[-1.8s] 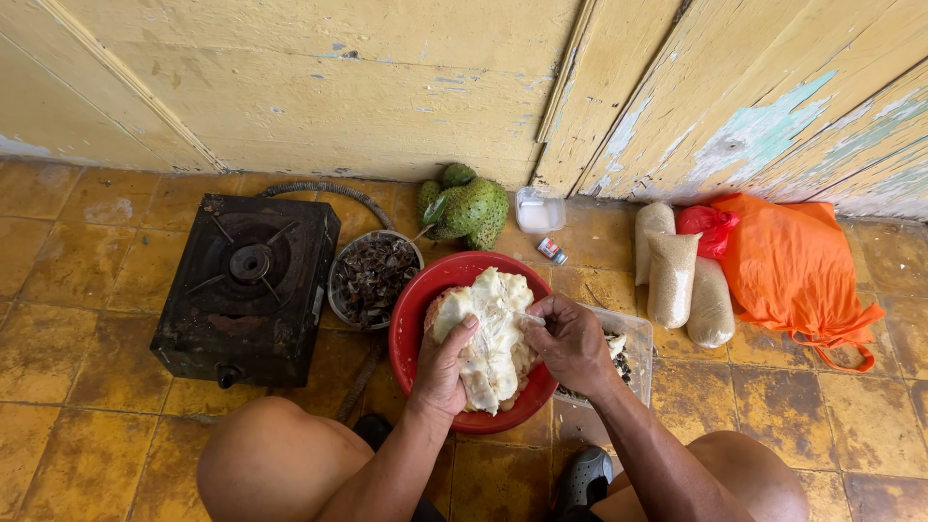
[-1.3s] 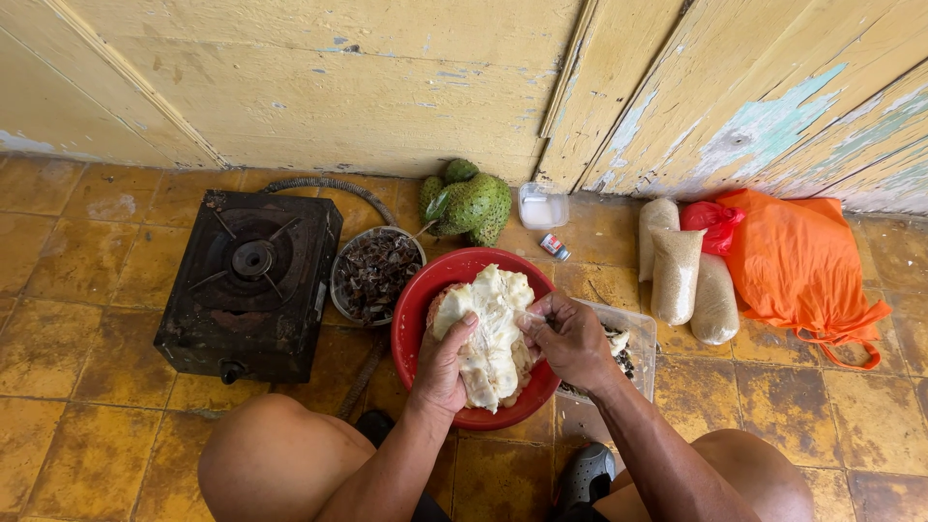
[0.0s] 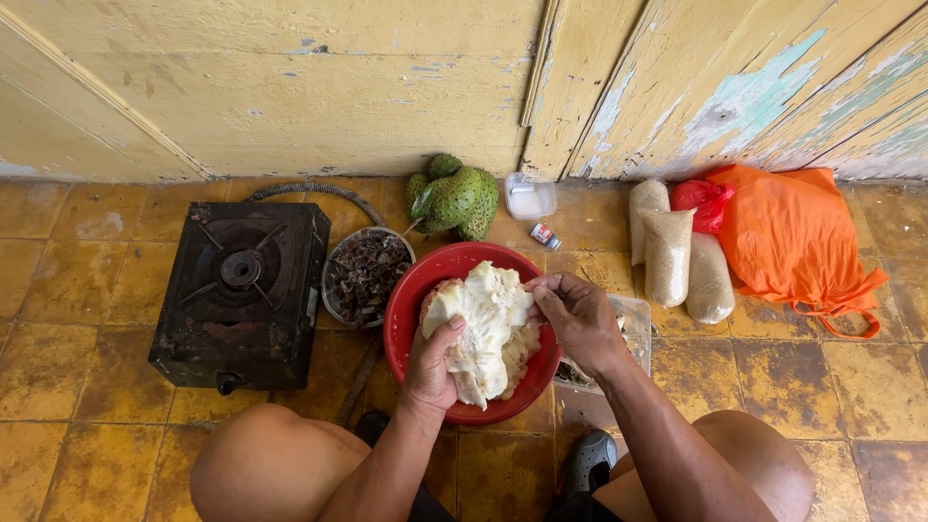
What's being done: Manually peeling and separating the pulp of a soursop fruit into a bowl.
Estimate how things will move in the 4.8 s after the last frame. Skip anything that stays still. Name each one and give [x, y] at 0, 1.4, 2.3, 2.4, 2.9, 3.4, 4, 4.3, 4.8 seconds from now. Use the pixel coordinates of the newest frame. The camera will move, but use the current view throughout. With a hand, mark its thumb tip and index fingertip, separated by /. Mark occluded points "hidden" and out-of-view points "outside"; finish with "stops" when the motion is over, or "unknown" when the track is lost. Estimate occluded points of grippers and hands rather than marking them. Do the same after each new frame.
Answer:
right hand: [537, 294]/[525, 291] [520, 311]/[518, 308] [526, 307]/[526, 289] [531, 301]/[528, 286] [532, 305]/[528, 298] [528, 296]/[529, 301] [533, 306]/[527, 288] stops

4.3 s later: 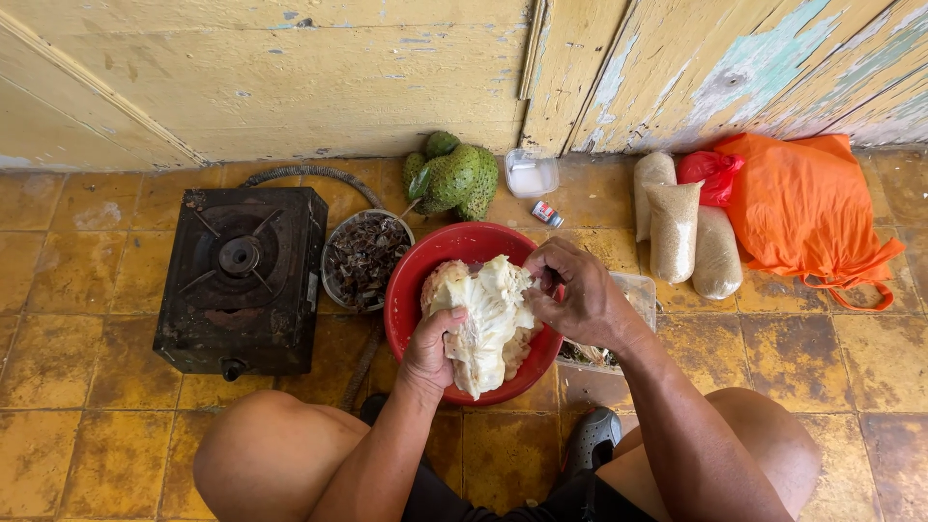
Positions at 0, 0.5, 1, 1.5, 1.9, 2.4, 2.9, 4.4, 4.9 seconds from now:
large chunk of white soursop pulp: [481, 319] [481, 316] [482, 316] [482, 317] [480, 313] [482, 316] [482, 315] [453, 286] [442, 289]
left hand: [472, 312]/[470, 278] [463, 304]/[469, 277] [465, 309]/[466, 277] [463, 308]/[466, 279] [459, 304]/[461, 271] [470, 310]/[466, 275] [460, 304]/[465, 277] [424, 286]/[430, 261] [419, 287]/[420, 259]
right hand: [531, 296]/[529, 275] [532, 289]/[524, 272] [536, 290]/[527, 268] [538, 271]/[531, 274] [561, 246]/[545, 264] [527, 283]/[531, 278] [533, 274]/[528, 274] [534, 249]/[513, 255] [499, 277]/[495, 278]

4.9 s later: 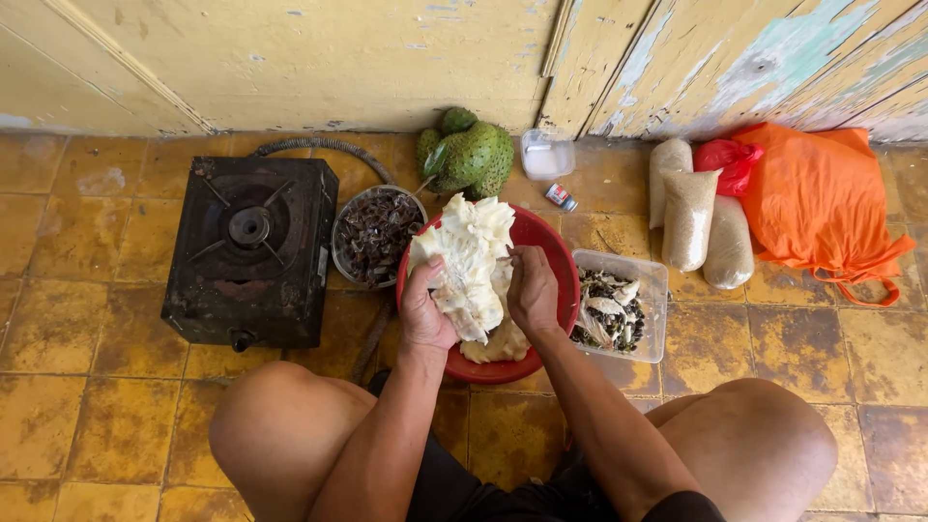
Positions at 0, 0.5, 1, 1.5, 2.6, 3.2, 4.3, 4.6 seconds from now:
large chunk of white soursop pulp: [464, 264] [469, 262] [476, 268] [467, 273] [467, 273] [466, 272] [471, 269] [480, 282]
left hand: [442, 260]/[442, 233] [445, 259]/[444, 236] [453, 262]/[456, 239] [451, 252]/[449, 246] [445, 265]/[438, 239] [446, 266]/[440, 238] [446, 264]/[452, 238] [455, 272]/[461, 241]
right hand: [517, 256]/[512, 257] [584, 250]/[568, 259] [618, 284]/[619, 280] [530, 264]/[537, 263] [526, 275]/[533, 262] [520, 278]/[539, 272] [598, 271]/[602, 264] [640, 282]/[637, 277]

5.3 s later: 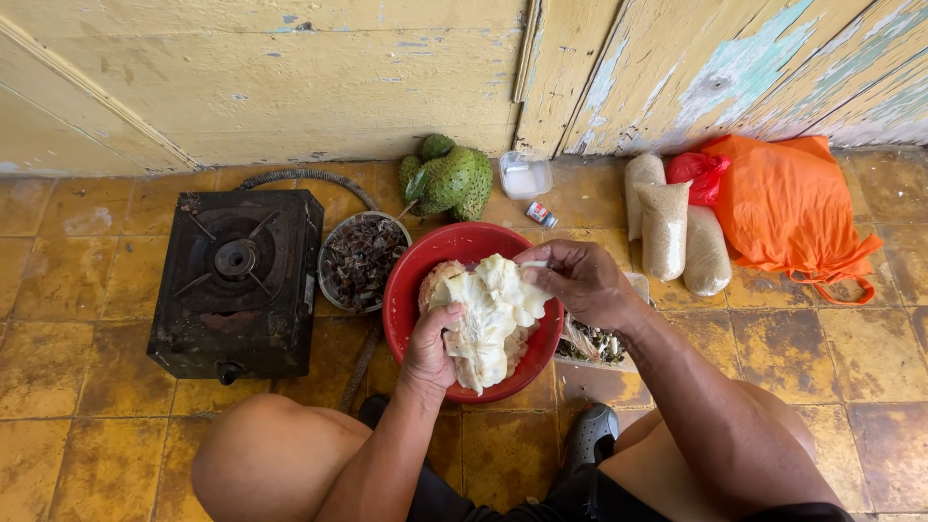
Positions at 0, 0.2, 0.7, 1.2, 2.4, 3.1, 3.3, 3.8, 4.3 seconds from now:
right hand: [526, 277]/[513, 268] [532, 275]/[525, 268] [532, 296]/[527, 281] [523, 313]/[521, 291] [532, 291]/[522, 282] [528, 292]/[520, 285] [529, 293]/[522, 288] [526, 291]/[519, 295] [524, 284]/[524, 277]

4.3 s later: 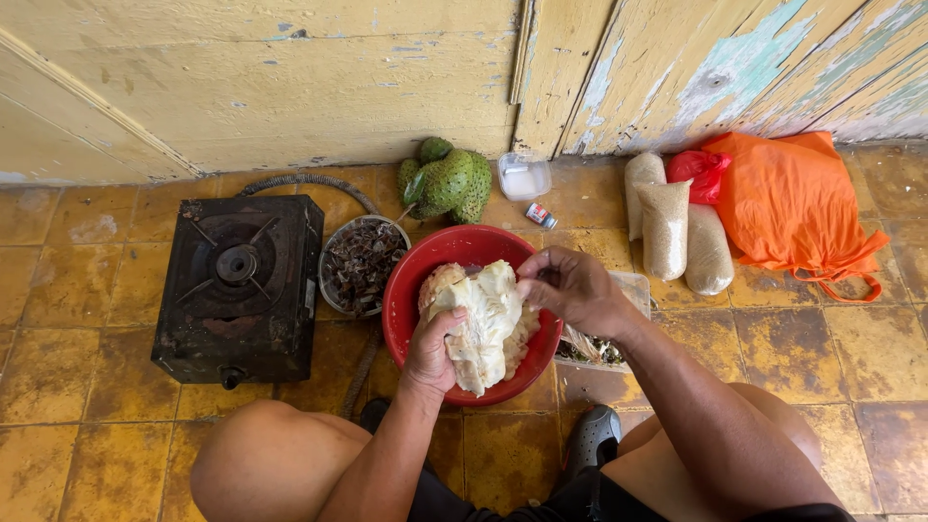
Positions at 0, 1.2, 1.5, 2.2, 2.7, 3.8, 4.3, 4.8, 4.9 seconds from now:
right hand: [521, 287]/[520, 279] [522, 292]/[521, 282] [527, 291]/[520, 286] [517, 299]/[519, 285] [532, 279]/[524, 277] [512, 308]/[509, 293] [515, 303]/[512, 298] stops

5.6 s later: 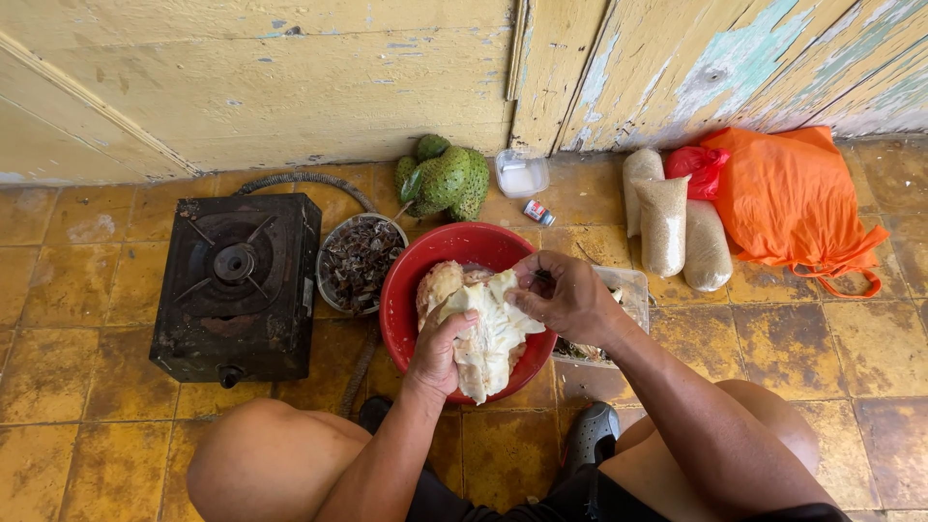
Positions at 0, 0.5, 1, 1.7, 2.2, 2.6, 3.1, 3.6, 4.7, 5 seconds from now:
left hand: [481, 313]/[475, 281] [484, 318]/[481, 286] [473, 314]/[469, 279] [477, 318]/[472, 282] [473, 313]/[464, 278] [487, 317]/[485, 283] [484, 314]/[485, 285] [496, 325]/[496, 296] [489, 313]/[490, 288] [486, 314]/[488, 288]
right hand: [514, 298]/[517, 281] [523, 295]/[517, 286] [522, 300]/[513, 289] [525, 297]/[519, 295] [526, 280]/[524, 281] [511, 301]/[518, 291] [522, 294]/[514, 297] [501, 278]/[496, 272] [506, 303]/[499, 290] [510, 301]/[500, 292]

